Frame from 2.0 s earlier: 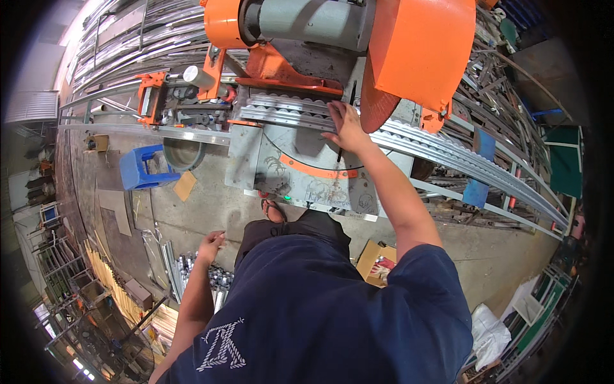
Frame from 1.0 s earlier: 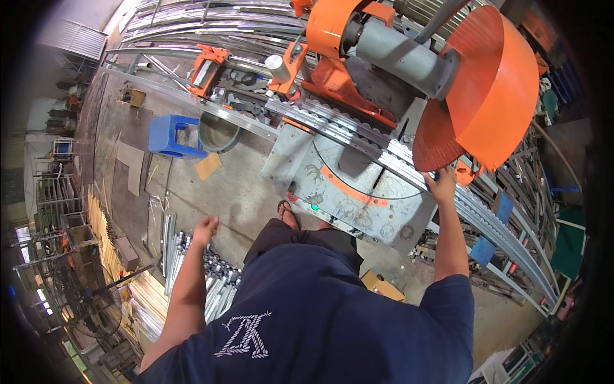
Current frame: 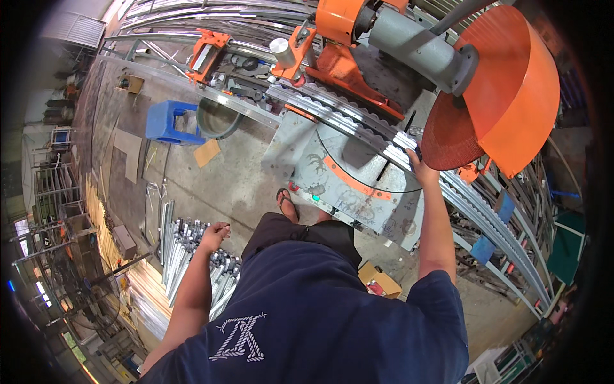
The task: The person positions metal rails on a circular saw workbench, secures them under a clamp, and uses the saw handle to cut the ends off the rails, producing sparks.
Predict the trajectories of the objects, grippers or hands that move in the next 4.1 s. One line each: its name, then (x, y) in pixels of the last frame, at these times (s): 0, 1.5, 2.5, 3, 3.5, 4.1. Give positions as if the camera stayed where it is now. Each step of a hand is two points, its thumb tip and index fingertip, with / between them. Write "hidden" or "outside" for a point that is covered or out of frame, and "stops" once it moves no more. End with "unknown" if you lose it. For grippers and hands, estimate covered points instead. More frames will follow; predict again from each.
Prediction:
bundle of metal roller rails: (403, 154) (371, 134) (348, 122) (364, 129) (295, 92) (277, 80)
left hand: (226, 229)/(226, 228) (298, 101)/(299, 112) (278, 81)/(281, 83) (238, 67)/(251, 68) (243, 74)/(251, 76) (241, 73)/(250, 77)
right hand: (410, 152)/(417, 147) (358, 256)/(359, 256) (294, 266)/(294, 265) (295, 221)/(297, 223) (256, 86)/(264, 80) (260, 79)/(278, 76)

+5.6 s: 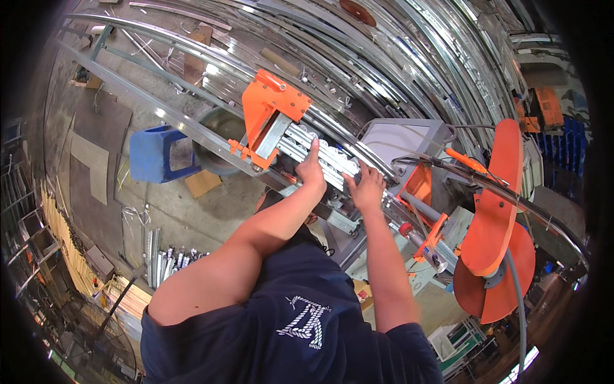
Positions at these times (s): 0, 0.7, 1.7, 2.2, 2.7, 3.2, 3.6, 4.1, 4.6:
bundle of metal roller rails: (384, 200) (377, 193) (410, 221) (406, 221) (408, 221) (409, 223) (409, 223) (427, 233) (427, 233)
left hand: (315, 142)/(316, 148) (317, 132)/(291, 147) (314, 128)/(284, 145) (311, 127)/(286, 141) (310, 127)/(288, 141) (301, 124)/(292, 131) (306, 124)/(288, 136) (304, 139)/(294, 150) (230, 222)/(225, 213)
right hand: (345, 176)/(363, 163) (343, 190)/(365, 167) (364, 284)/(366, 283) (359, 277)/(360, 276) (364, 275)/(363, 275) (370, 278)/(373, 275) (369, 275)/(372, 272) (362, 270)/(363, 267) (389, 274)/(390, 274)

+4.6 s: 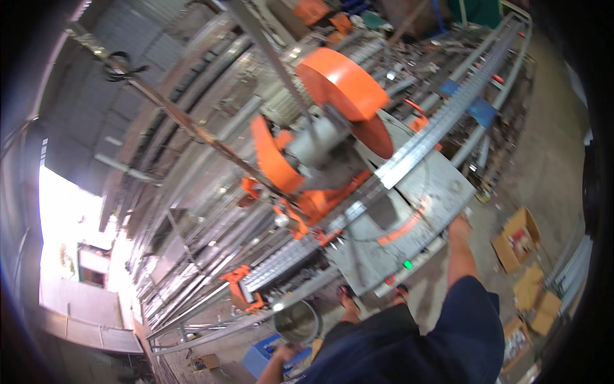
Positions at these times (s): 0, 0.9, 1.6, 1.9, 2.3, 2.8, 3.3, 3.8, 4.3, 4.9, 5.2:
left hand: (300, 347)/(299, 346) (318, 346)/(316, 347) (317, 349)/(309, 346) (315, 350)/(301, 345) (315, 346)/(297, 338) (317, 345)/(298, 335) (317, 344)/(297, 333) (321, 343)/(315, 339) (324, 337)/(321, 335) (322, 344)/(318, 342) (324, 324)/(321, 321)
right hand: (454, 218)/(458, 215) (455, 223)/(456, 221) (456, 220)/(457, 222) (456, 219)/(458, 221) (457, 221)/(458, 220) (458, 221)/(458, 221) (458, 220)/(458, 222) (450, 233)/(455, 234) (393, 217)/(398, 212) (389, 223)/(387, 228) (403, 232)/(400, 232)

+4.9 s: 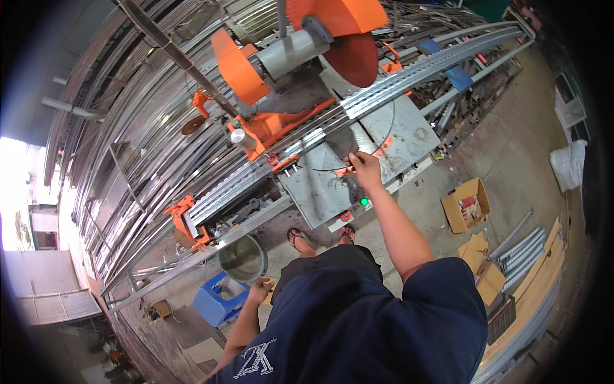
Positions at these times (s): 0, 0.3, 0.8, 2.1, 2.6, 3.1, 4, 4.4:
orange circular saw head with handle: (313, 38) (313, 38) (313, 38) (313, 38) (313, 38) (313, 38) (288, 38) (283, 36)
left hand: (273, 283)/(269, 281) (274, 261)/(270, 257) (269, 274)/(267, 268) (272, 296)/(271, 293) (307, 307)/(306, 305) (300, 261)/(297, 258) unknown
right hand: (351, 155)/(347, 160) (367, 165)/(362, 166) (549, 262)/(555, 246) (342, 158)/(352, 153) (337, 182)/(340, 181) (354, 140)/(346, 142) (412, 305)/(411, 304) (423, 315)/(421, 314)

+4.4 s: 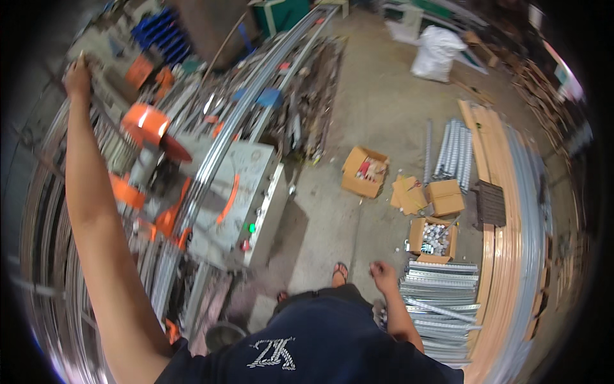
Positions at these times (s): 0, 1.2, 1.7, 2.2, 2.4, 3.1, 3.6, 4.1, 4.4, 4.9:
orange circular saw head with handle: (146, 154) (188, 159) (177, 164) (175, 170) (168, 173) (168, 172) (161, 154) (162, 149) (154, 149) (166, 155)
left hand: (83, 63)/(83, 49) (154, 86)/(155, 106) (163, 87)/(163, 104) (203, 105)/(205, 119) (214, 122)/(205, 116) (227, 124)/(219, 116) (198, 163)/(177, 154) (201, 164)/(190, 153) (204, 161)/(194, 148) (219, 156)/(201, 143)
right hand: (374, 265)/(374, 267) (310, 313)/(312, 315) (314, 227)/(315, 232) (126, 121)/(128, 103) (151, 162)/(153, 147) (181, 172)/(184, 159) (169, 186)/(178, 173) (167, 181)/(166, 167) (177, 179)/(177, 166) unknown

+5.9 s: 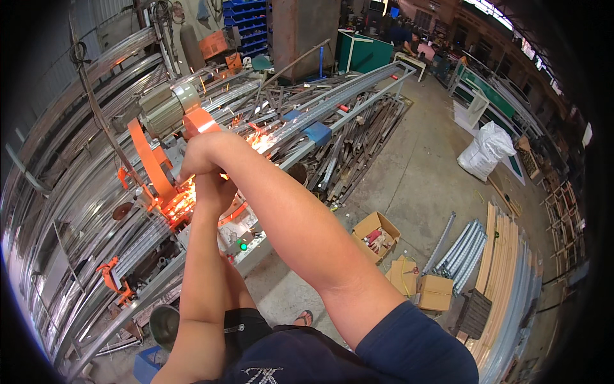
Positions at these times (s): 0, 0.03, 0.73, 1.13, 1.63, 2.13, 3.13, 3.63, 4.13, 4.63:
orange circular saw head with handle: (187, 146) (187, 147) (173, 161) (173, 160) (172, 163) (170, 164) (170, 170) (172, 164) (180, 159) (182, 159)
left hand: (237, 175)/(230, 154) (237, 174)/(230, 154) (249, 159)/(236, 165) (248, 157)/(235, 167) (248, 157)/(235, 167) (248, 157)/(235, 168) (256, 151)/(257, 139) (254, 169)/(254, 152) (251, 189)/(242, 161) (251, 184)/(247, 162)
right hand: (187, 179)/(199, 169) (187, 179)/(199, 169) (213, 130)/(225, 96) (254, 145)/(280, 109) (255, 170)/(303, 137) (267, 185)/(307, 128) (207, 148)/(199, 129) (204, 178)/(213, 160) (195, 185)/(206, 169) (190, 185)/(203, 169)

